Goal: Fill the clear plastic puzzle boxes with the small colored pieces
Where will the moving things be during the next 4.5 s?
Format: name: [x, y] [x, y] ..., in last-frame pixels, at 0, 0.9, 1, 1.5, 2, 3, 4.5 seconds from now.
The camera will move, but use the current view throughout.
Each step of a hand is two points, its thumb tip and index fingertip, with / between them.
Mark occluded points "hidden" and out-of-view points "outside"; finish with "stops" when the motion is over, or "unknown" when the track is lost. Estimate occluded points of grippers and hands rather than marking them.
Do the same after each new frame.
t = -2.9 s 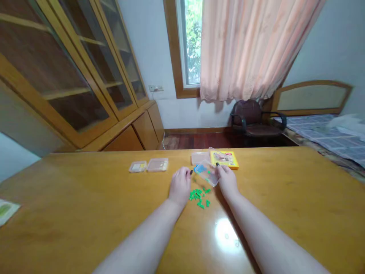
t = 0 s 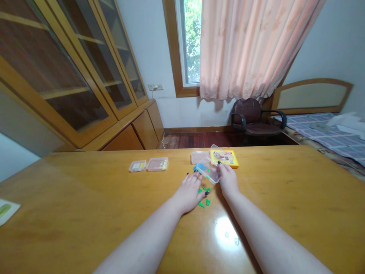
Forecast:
left hand: [207, 193]/[203, 176] [210, 196]/[213, 195] [208, 194]/[210, 193] [206, 192]/[205, 188] [204, 190]/[205, 191] [204, 190]/[204, 190] [202, 185]/[202, 186]

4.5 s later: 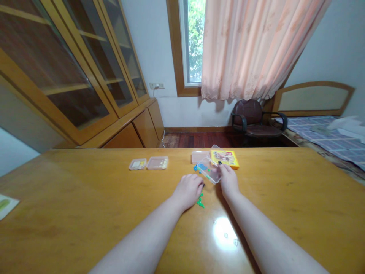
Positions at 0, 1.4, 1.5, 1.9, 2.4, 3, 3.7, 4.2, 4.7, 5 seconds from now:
clear plastic hinged box: [210, 170] [209, 168] [209, 169] [210, 169] [207, 171] [207, 171] [207, 171] [204, 178] [205, 174] [206, 171]
bunch of small green pieces: [200, 200] [199, 190] stops
left hand: [201, 185]/[201, 186] [210, 201]/[196, 181] [211, 200]/[199, 179] [192, 175]/[195, 168] [192, 182]/[196, 178] [192, 182]/[194, 180] [187, 171]/[189, 172] [194, 175]/[196, 173] [190, 173]/[192, 173] [200, 191]/[203, 179]
right hand: [219, 164]/[216, 168] [219, 164]/[216, 168] [219, 164]/[216, 168] [219, 164]/[217, 167] [217, 164]/[214, 168] [216, 164]/[215, 169] [216, 164]/[214, 168] [209, 169]/[208, 174] [214, 166]/[213, 171] [216, 164]/[214, 169]

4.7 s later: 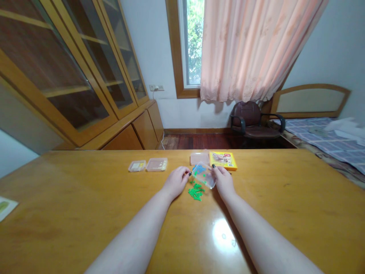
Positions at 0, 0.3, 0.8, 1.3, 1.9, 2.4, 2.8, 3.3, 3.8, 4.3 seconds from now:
bunch of small green pieces: [196, 193] [198, 192] [197, 190] [199, 190] [196, 190] [196, 190] [196, 190] [196, 190] [189, 189] [189, 189]
left hand: [189, 174]/[191, 175] [198, 193]/[202, 181] [199, 194]/[202, 190] [198, 190]/[200, 189] [200, 200]/[202, 189] [199, 189]/[199, 187] [198, 188]/[200, 187] [197, 187]/[198, 187] [191, 176]/[192, 176] [188, 173]/[191, 169]

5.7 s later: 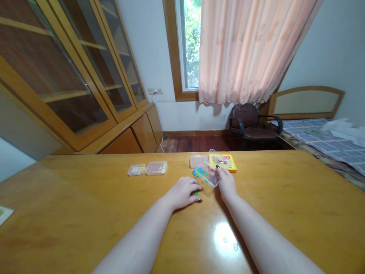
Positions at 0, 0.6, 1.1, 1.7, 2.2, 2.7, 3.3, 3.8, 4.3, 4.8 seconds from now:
clear plastic hinged box: [208, 174] [206, 175] [205, 175] [204, 178] [208, 174] [201, 181] [203, 182] [207, 174] stops
left hand: [202, 198]/[204, 190] [196, 190]/[198, 189] [192, 180]/[194, 180] [191, 177]/[193, 171] [196, 188]/[195, 188] [185, 172]/[187, 171] [191, 177]/[196, 175] [199, 194]/[189, 180] [189, 177]/[193, 173] [194, 190]/[195, 186]
right hand: [217, 167]/[214, 171] [214, 168]/[214, 173] [215, 168]/[213, 172] [212, 170]/[211, 175] [217, 168]/[214, 170] [208, 172]/[208, 177] [209, 172]/[207, 177] [216, 167]/[213, 171] stops

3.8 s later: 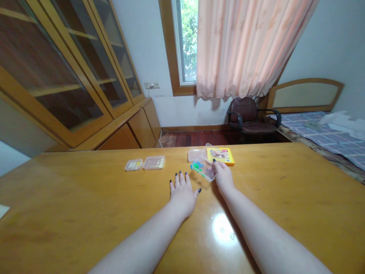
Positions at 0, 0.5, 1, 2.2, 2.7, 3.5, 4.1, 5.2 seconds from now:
bunch of small green pieces: [187, 186] [187, 186] [193, 185] [195, 189] [194, 188] [196, 186] [197, 185] [193, 185]
left hand: [197, 188]/[187, 174] [186, 172]/[191, 167] [191, 185]/[193, 181] [199, 197]/[195, 189] [197, 192]/[200, 190] [197, 190]/[196, 187] [198, 190]/[195, 188] [192, 177]/[195, 173]

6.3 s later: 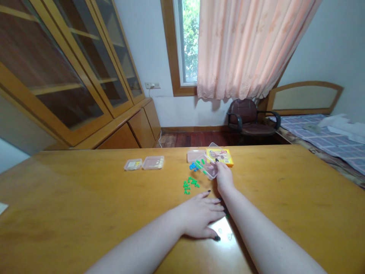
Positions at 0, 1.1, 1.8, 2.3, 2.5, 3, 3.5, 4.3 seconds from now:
clear plastic hinged box: [207, 166] [206, 167] [201, 170] [187, 165] [177, 161] [178, 161] [183, 163] [196, 176]
left hand: [220, 239]/[232, 217] [197, 180]/[202, 179] [197, 177]/[190, 160] [181, 166]/[181, 162] [174, 165]/[173, 163] [174, 165]/[174, 162] [178, 166]/[178, 163] [188, 168]/[191, 166]
right hand: [217, 162]/[213, 164] [216, 162]/[213, 165] [211, 163]/[209, 166] [213, 163]/[210, 167] [209, 168]/[209, 170] [210, 173]/[207, 174] [206, 169]/[203, 168] [205, 167]/[202, 166]

